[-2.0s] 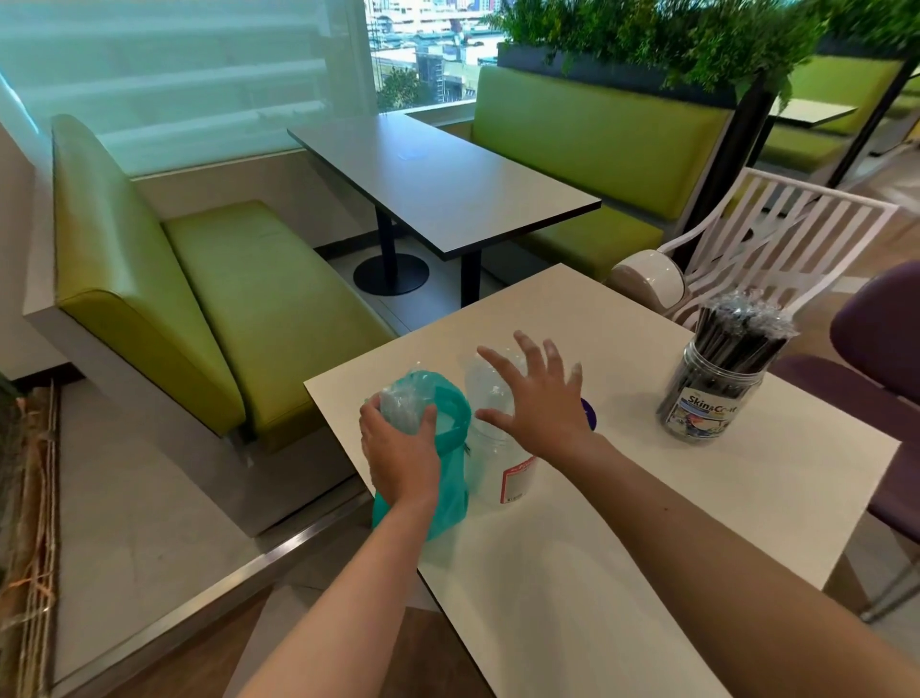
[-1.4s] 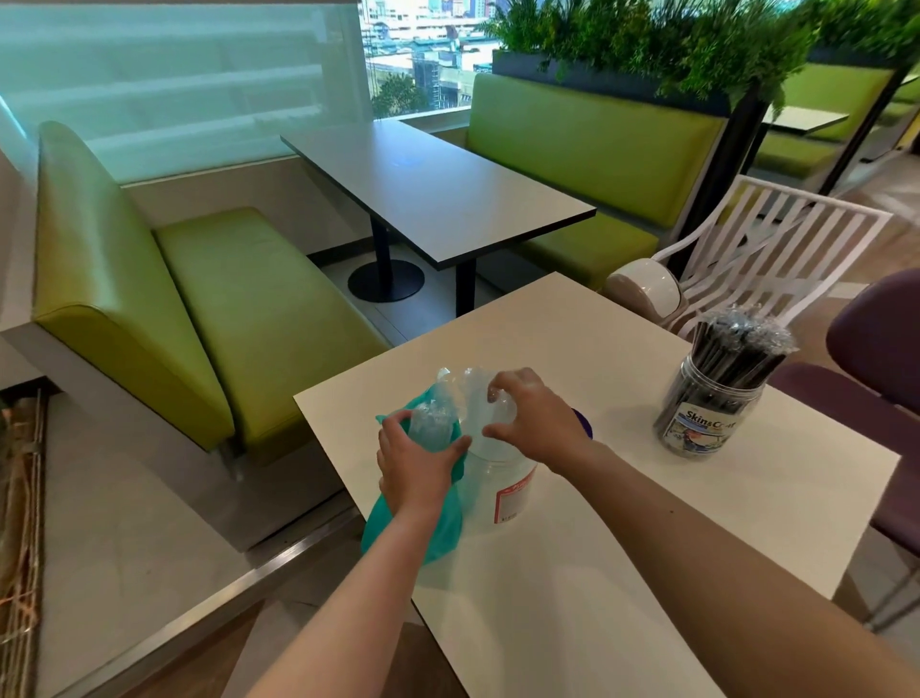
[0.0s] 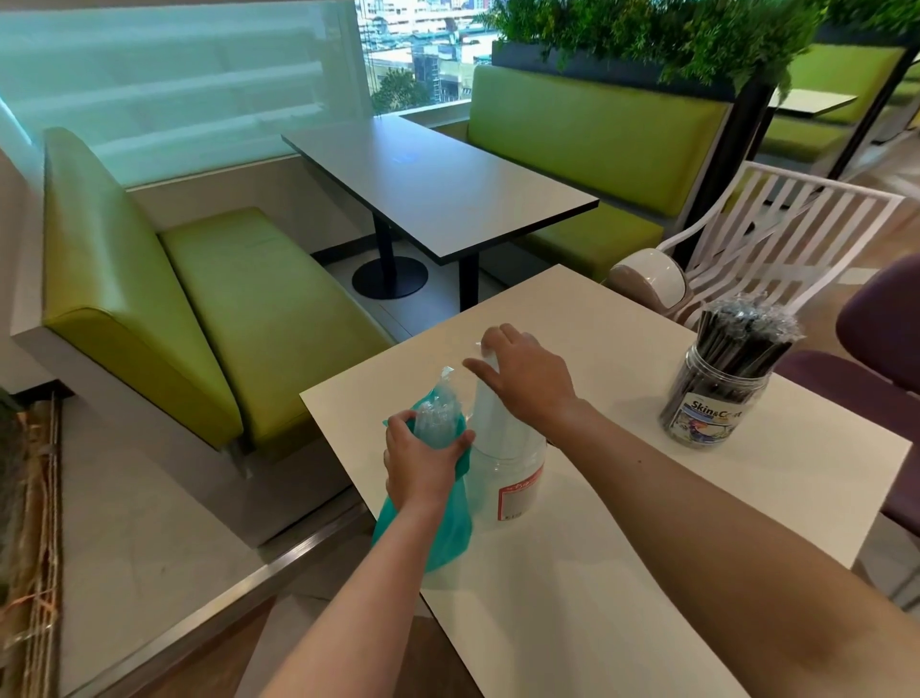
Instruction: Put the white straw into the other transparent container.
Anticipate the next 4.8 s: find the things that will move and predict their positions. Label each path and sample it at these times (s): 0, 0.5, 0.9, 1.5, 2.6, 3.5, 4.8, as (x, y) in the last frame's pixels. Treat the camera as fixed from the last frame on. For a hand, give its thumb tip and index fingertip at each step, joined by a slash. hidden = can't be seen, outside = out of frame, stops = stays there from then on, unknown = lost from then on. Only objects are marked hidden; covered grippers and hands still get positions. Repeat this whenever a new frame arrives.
green plastic bag: (438, 492) (441, 494) (429, 488) (425, 522) (448, 535) (432, 528) (457, 538)
bunch of wrapped white straws: hidden hidden hidden hidden (456, 462) (530, 345) (501, 413)
left hand: (476, 427)/(421, 415) (472, 427)/(423, 414) (426, 427)/(388, 414) (421, 465)/(387, 441) (460, 484)/(414, 436) (438, 442)/(404, 425) (488, 438)/(438, 424)
right hand: (466, 358)/(485, 346) (484, 391)/(478, 375) (471, 426)/(463, 417) (431, 482)/(456, 425) (444, 474)/(450, 452) (530, 290)/(544, 287) (469, 413)/(467, 383)

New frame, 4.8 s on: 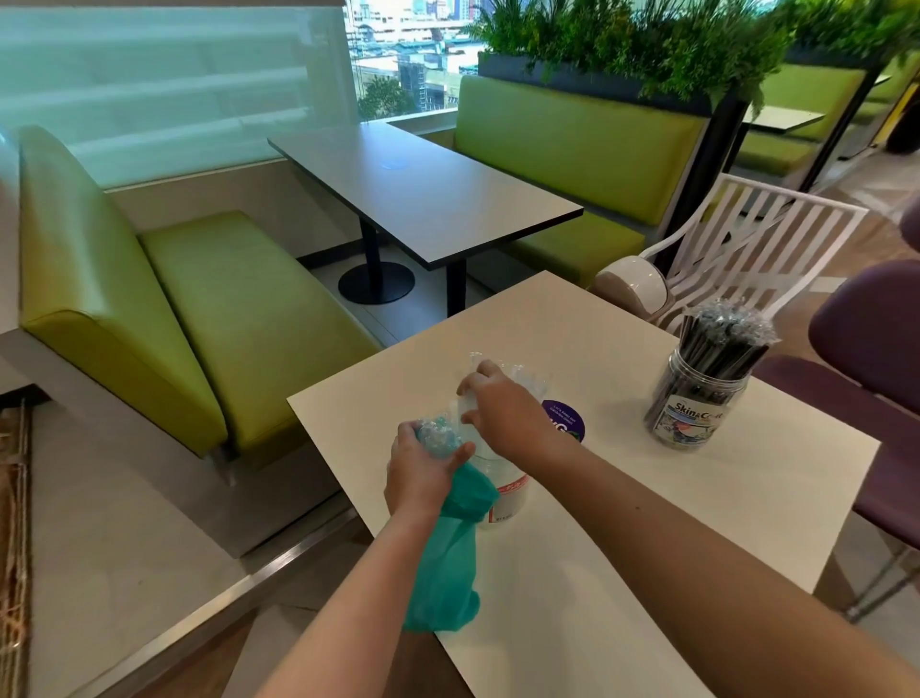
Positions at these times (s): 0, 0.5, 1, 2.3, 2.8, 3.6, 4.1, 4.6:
green plastic bag: (448, 540) (448, 545) (432, 546) (461, 565) (443, 565) stops
bunch of wrapped white straws: hidden hidden hidden (488, 475) (526, 411) (522, 380) (506, 414) hidden
left hand: (479, 440)/(429, 426) (475, 442)/(429, 426) (447, 451)/(407, 437) (456, 472)/(437, 455) (449, 461)/(433, 439) (481, 442)/(434, 427) (479, 440)/(428, 424) (474, 440)/(433, 427)
right hand: (461, 415)/(459, 385) (472, 400)/(475, 393) (453, 462)/(452, 454) (471, 487)/(469, 486) (509, 360)/(505, 366) (509, 346)/(510, 327) (487, 397)/(534, 326) (470, 433)/(482, 386)

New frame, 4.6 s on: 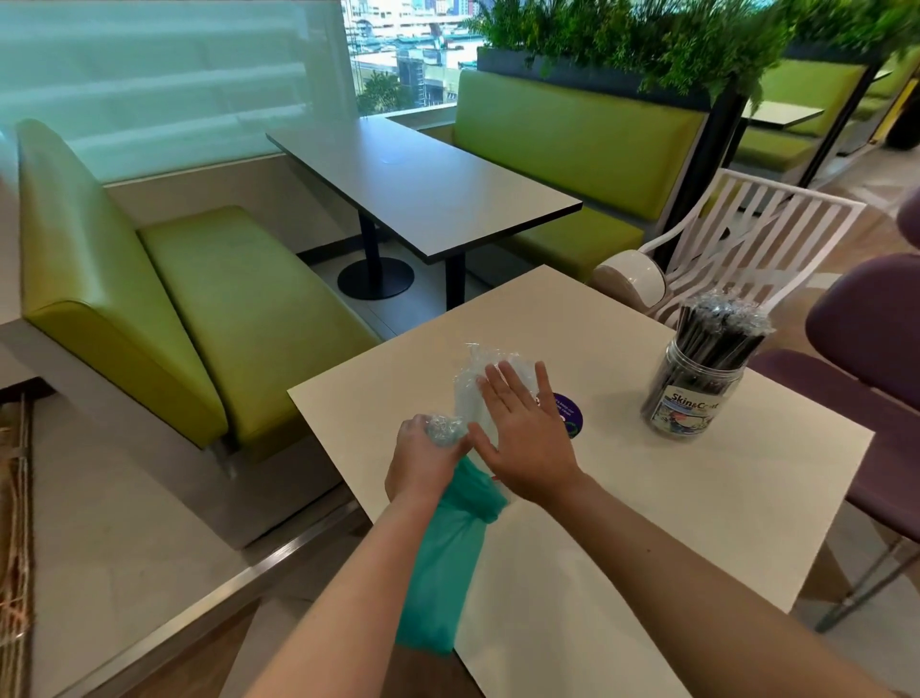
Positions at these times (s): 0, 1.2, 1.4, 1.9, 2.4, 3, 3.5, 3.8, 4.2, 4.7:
bunch of wrapped white straws: hidden hidden hidden hidden hidden (485, 440) (516, 375) (521, 341) (516, 360) (506, 400)
left hand: (473, 428)/(432, 416) (478, 429)/(441, 422) (479, 429)/(443, 422) (468, 420)/(430, 417) (457, 425)/(440, 416) (453, 433)/(442, 421) (458, 425)/(434, 437) (468, 425)/(441, 437) stops
right hand: (469, 420)/(481, 374) (459, 394)/(447, 362) (466, 369)/(461, 354) (477, 381)/(476, 357) (442, 468)/(452, 437) (465, 442)/(476, 444) (506, 336)/(517, 333) (511, 312)/(537, 296) (503, 334)/(527, 308) (485, 403)/(519, 365)

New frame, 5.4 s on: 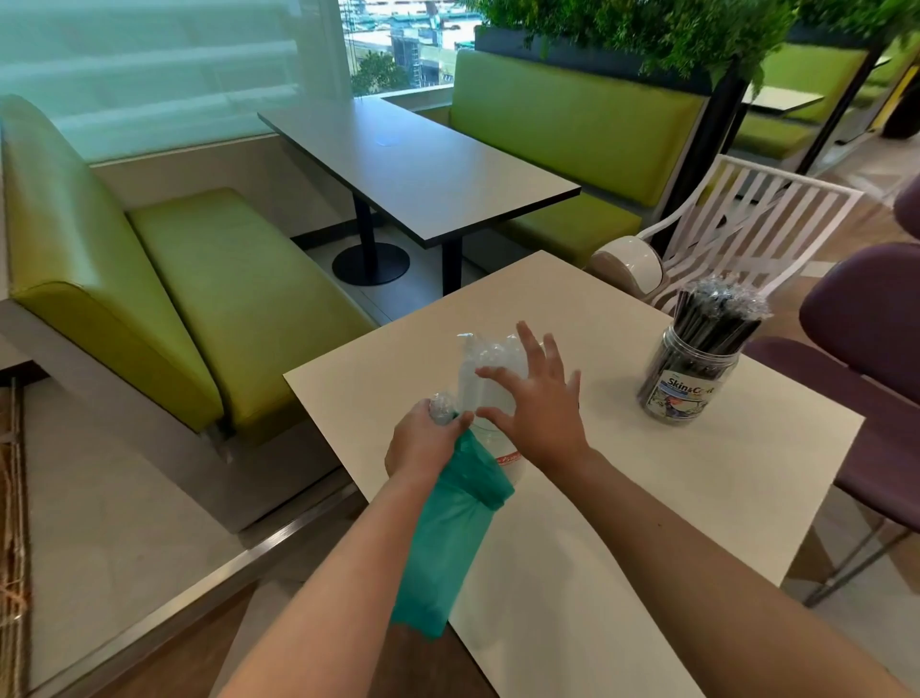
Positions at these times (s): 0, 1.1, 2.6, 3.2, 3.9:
bunch of wrapped white straws: hidden hidden (485, 425) (518, 338) (503, 340)
left hand: (472, 408)/(449, 416) (465, 405)/(443, 416) (454, 413)/(461, 399) (444, 410)/(436, 415) (475, 412)/(445, 387)
right hand: (480, 404)/(479, 368) (471, 448)/(468, 435) (468, 434)/(471, 427) (507, 303)/(514, 300) (489, 316)/(500, 285)

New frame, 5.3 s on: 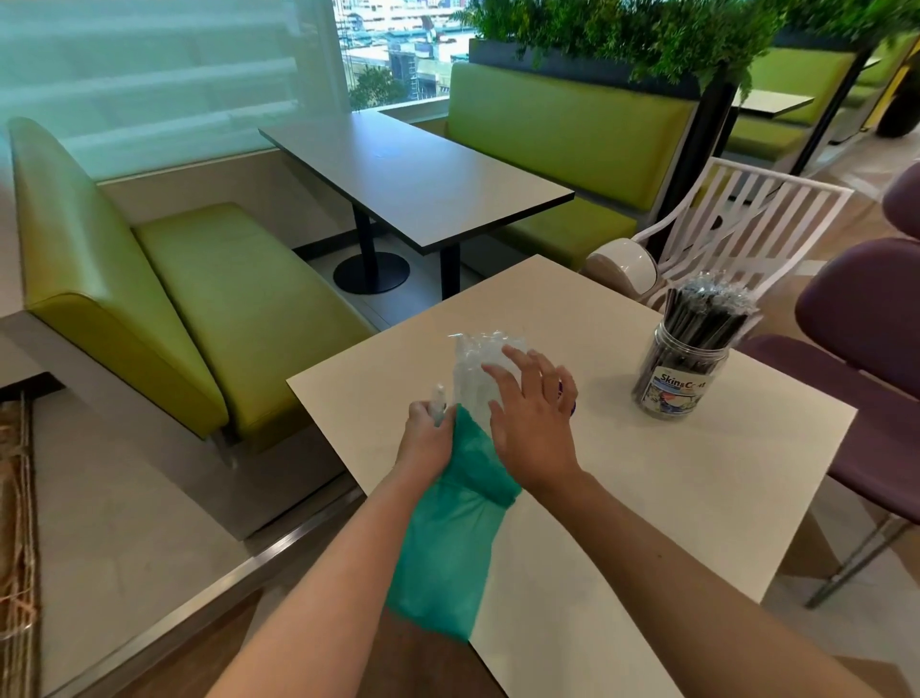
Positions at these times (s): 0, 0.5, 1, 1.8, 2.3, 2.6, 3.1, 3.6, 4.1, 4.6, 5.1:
green plastic bag: (451, 530) (461, 531) (465, 540) (449, 512) (423, 508) stops
bunch of wrapped white straws: (438, 404) (428, 412) (449, 419) (504, 383) (521, 312) (504, 328) (482, 368) (480, 383) hidden hidden hidden
left hand: (454, 403)/(439, 409) (458, 396)/(454, 410) (471, 409)/(469, 414) (455, 399)/(454, 408) (475, 409)/(447, 381) stops
right hand: (499, 405)/(493, 367) (456, 454)/(445, 440) (451, 448)/(451, 447) (497, 356)/(494, 360) (510, 300)/(527, 278) (489, 320)/(511, 296) (460, 382)/(484, 348) (467, 373)/(466, 358) (476, 366)/(480, 338) (479, 378)/(479, 340) (485, 382)/(486, 342)

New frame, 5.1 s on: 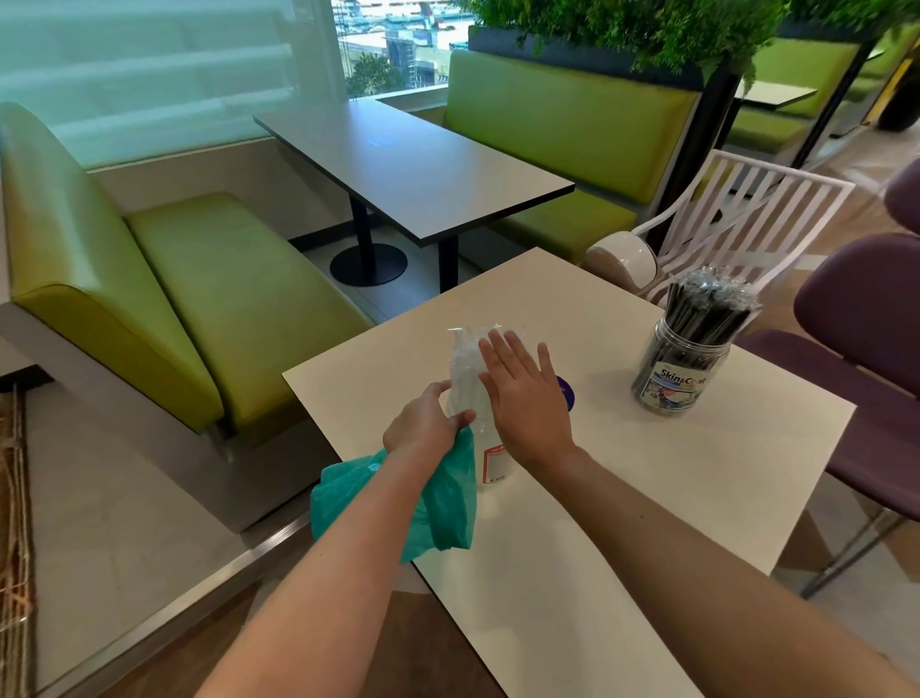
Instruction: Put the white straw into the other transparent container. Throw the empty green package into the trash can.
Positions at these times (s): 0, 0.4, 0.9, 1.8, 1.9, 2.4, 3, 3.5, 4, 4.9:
green plastic bag: (420, 499) (427, 501) (457, 535) (462, 531) (464, 530) (467, 508) (481, 495) (482, 490) (528, 483) (528, 518)
left hand: (473, 404)/(445, 378) (468, 404)/(448, 394) (486, 413)/(480, 415) (468, 526)/(455, 504) (470, 526)/(456, 503) (465, 503)/(454, 489) (463, 502)/(457, 483) (468, 504)/(458, 489) (516, 464)/(501, 453) (490, 443)/(503, 445)
right hand: (484, 378)/(485, 338) (503, 405)/(502, 389) (458, 483)/(498, 433) (511, 426)/(534, 400) (491, 455)/(510, 427) (504, 449)/(543, 413) (567, 409)/(580, 383) (583, 385)/(599, 365) (561, 464)/(556, 442) (534, 509)/(536, 485)

